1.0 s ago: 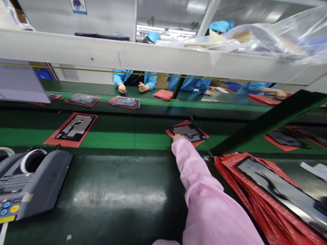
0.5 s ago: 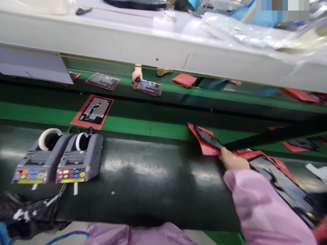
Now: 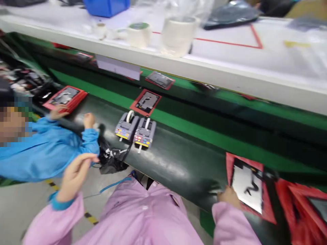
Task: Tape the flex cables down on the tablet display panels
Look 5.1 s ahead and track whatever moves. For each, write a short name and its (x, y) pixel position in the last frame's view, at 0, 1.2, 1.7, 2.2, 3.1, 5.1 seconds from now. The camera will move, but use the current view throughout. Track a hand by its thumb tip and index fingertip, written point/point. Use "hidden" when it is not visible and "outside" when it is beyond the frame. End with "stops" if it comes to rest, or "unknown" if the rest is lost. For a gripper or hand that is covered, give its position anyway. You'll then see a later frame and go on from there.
nearly empty white tape roll: (148, 123) (148, 123) (148, 123) (148, 123) (148, 123) (130, 113)
left hand: (91, 163)/(98, 159) (139, 157)/(139, 156) (113, 142)/(115, 142) (100, 148)/(106, 146) (139, 132)/(147, 129) (119, 135)/(120, 129)

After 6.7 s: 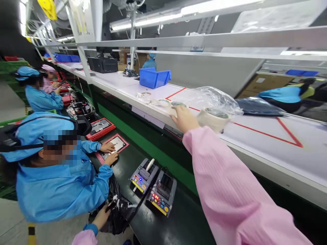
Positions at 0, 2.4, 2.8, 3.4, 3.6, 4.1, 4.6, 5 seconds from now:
narrow white masking tape roll: hidden hidden outside (224, 239) (211, 234) (202, 224) (194, 218) (209, 235)
short stack of masking tape rolls: (178, 109) (169, 100) (185, 109) (181, 110) stops
left hand: (119, 210)/(118, 207) (179, 109)/(174, 101) (194, 115)/(191, 109) outside outside outside/(224, 239) outside/(214, 230) (187, 241)/(189, 232)

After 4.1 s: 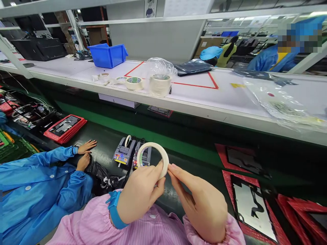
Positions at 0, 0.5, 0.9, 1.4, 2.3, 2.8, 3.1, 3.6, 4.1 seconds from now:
narrow white masking tape roll: (152, 161) (150, 161) (164, 168) (152, 175) (153, 173) (187, 162) (178, 166) (164, 175) (168, 172)
left hand: (161, 179)/(166, 163) (159, 177)/(164, 162) (151, 179)/(154, 173) (156, 177)/(159, 193) (150, 176)/(152, 181) (146, 178)/(146, 179) (150, 172)/(151, 170) (151, 176)/(150, 178) (150, 184)/(147, 184)
right hand: (175, 176)/(171, 170) (170, 170)/(173, 168) (181, 180)/(187, 169) (160, 195)/(158, 192) (161, 178)/(158, 174) (194, 167)/(189, 161) (186, 170)/(181, 164) (172, 183)/(161, 180) (170, 170)/(163, 169)

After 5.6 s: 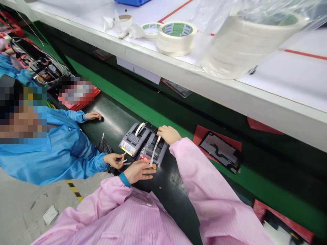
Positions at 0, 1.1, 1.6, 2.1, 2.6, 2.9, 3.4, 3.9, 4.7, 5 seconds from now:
left hand: (151, 164)/(153, 162) (145, 163)/(151, 162) (144, 162)/(150, 162) (141, 165)/(145, 164) (149, 159)/(150, 161) (149, 157)/(151, 155) (144, 153)/(150, 146) (140, 156)/(153, 149) (144, 154)/(155, 150) (149, 153)/(153, 143)
right hand: (161, 134)/(160, 136) (158, 153)/(154, 151) (154, 158)/(152, 155) (156, 157)/(151, 155) (158, 158)/(151, 156) (151, 159)/(150, 157) (153, 154)/(152, 156) (151, 160)/(149, 159) (151, 164)/(154, 158) (148, 162)/(152, 156)

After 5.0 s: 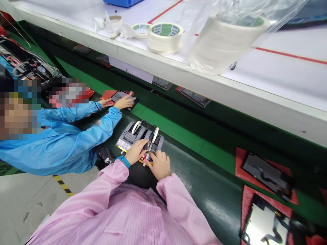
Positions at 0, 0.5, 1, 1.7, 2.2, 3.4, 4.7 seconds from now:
left hand: (146, 150)/(150, 140) (139, 152)/(151, 150) (142, 159)/(152, 152) (142, 143)/(146, 139) (138, 148)/(141, 147) (134, 148)/(138, 148) (131, 164)/(133, 163)
right hand: (145, 159)/(149, 153) (151, 170)/(150, 171) (158, 175)/(157, 177) (150, 173)/(148, 163) (153, 174)/(148, 162) stops

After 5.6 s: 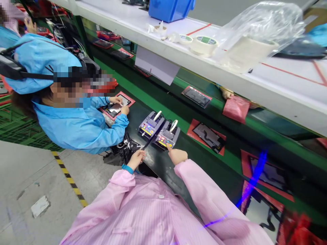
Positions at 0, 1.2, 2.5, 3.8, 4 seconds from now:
left hand: (144, 152)/(145, 152) (164, 146)/(162, 146) (169, 149)/(166, 147) (167, 148)/(165, 150) (165, 147)/(164, 150)
right hand: (171, 152)/(167, 145) (191, 162)/(187, 156) (182, 160)/(177, 156) stops

